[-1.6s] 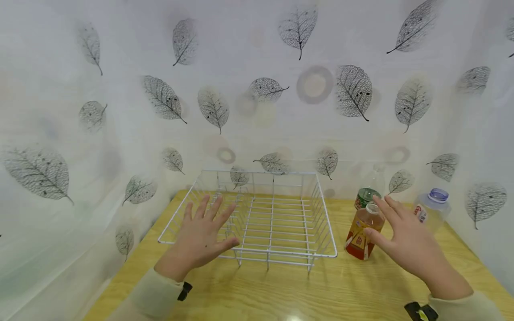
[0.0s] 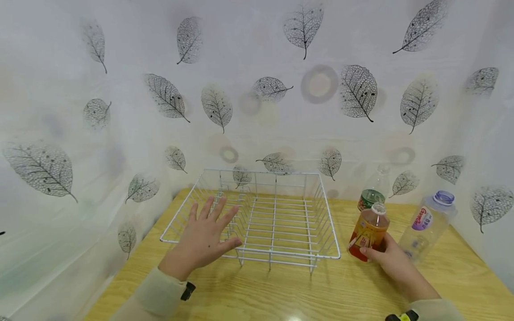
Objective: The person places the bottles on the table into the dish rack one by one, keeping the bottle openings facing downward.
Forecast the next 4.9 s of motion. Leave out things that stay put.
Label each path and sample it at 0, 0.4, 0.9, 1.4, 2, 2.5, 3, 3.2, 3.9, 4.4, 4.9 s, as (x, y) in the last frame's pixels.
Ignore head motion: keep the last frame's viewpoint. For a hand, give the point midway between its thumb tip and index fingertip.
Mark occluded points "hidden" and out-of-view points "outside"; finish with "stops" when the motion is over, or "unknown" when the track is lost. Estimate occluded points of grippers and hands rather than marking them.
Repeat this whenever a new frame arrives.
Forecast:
red and yellow label bottle: (369, 233) (371, 220) (348, 201) (302, 215) (295, 231) (294, 222) (299, 212) (305, 219) (311, 222) (316, 217) (319, 213)
right hand: (367, 239) (370, 225) (351, 207) (313, 217) (303, 232) (308, 218) (319, 206) (317, 210) (312, 218) (317, 212) (321, 204)

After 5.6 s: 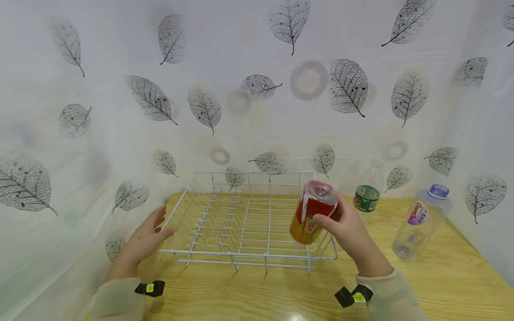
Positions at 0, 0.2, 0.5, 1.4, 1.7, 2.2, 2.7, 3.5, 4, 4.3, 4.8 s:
red and yellow label bottle: (313, 213) (313, 213) (314, 213) (295, 179) (286, 168) (273, 158) (264, 166) (259, 177) stops
right hand: (315, 203) (315, 202) (317, 202) (296, 164) (286, 153) (274, 145) (265, 152) (260, 164) (266, 163) (275, 155) (294, 143)

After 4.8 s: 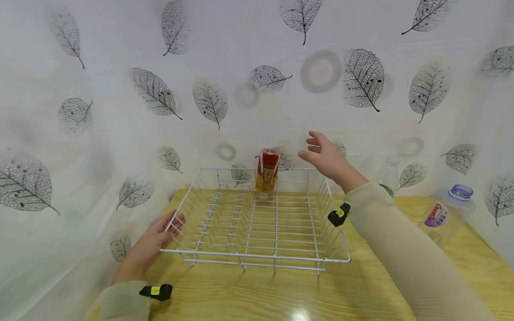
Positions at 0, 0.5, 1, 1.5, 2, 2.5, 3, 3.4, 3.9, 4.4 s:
clear bottle with purple neck: (440, 222) (440, 222) (440, 222) (440, 222) (440, 222) (440, 225) (437, 219) (426, 209) (385, 200) (323, 226)
left hand: (173, 223) (174, 222) (173, 222) (173, 222) (174, 222) (174, 222) (173, 221) (174, 217) (192, 205) (252, 224)
right hand: (304, 140) (348, 148) (441, 169) (476, 203) (444, 221) (422, 234) (421, 228) (412, 222) (386, 218) (346, 231)

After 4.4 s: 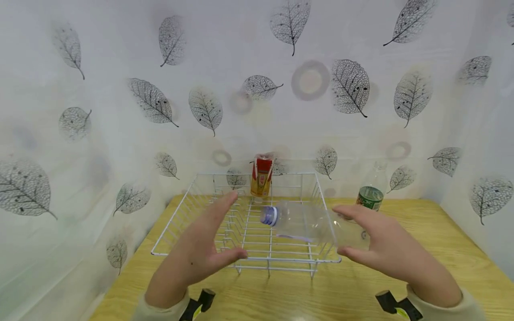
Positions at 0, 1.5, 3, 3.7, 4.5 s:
clear bottle with purple neck: (309, 223) (286, 259) (310, 258) (310, 260) (310, 255)
left hand: (244, 223) (284, 262) (305, 270) (247, 218) (173, 215)
right hand: (335, 230) (298, 259) (304, 241) (303, 240) (309, 232)

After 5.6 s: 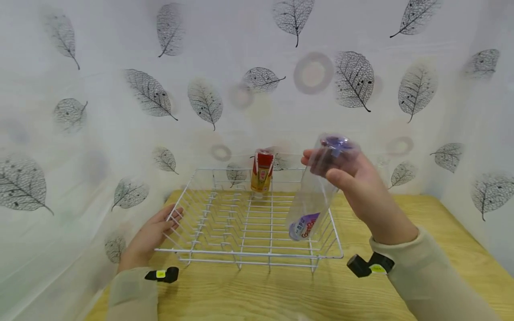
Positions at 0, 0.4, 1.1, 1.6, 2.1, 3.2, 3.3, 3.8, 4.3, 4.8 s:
clear bottle with purple neck: (320, 189) (298, 168) (282, 168) stops
right hand: (321, 155) (299, 137) (281, 143) (284, 150) (286, 151) (358, 139) (376, 147) (386, 186) (370, 196) (374, 197)

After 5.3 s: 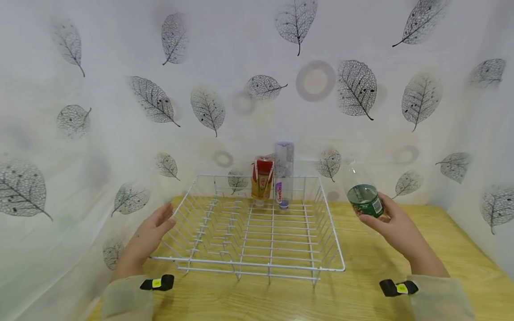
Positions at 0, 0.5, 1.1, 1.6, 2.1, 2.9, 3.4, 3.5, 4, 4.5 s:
clear bottle with green label: (364, 198) (323, 221) (291, 256) (288, 260) (285, 256) (302, 257) (304, 261) (305, 261) (317, 256) (323, 253)
left hand: (173, 209) (219, 211) (277, 256) (281, 264) (280, 259) (298, 264) (302, 271) (301, 269) (261, 231) (183, 210)
right hand: (367, 203) (331, 225) (299, 258) (296, 263) (305, 248) (319, 230) (311, 231) (312, 230) (322, 225) (329, 220)

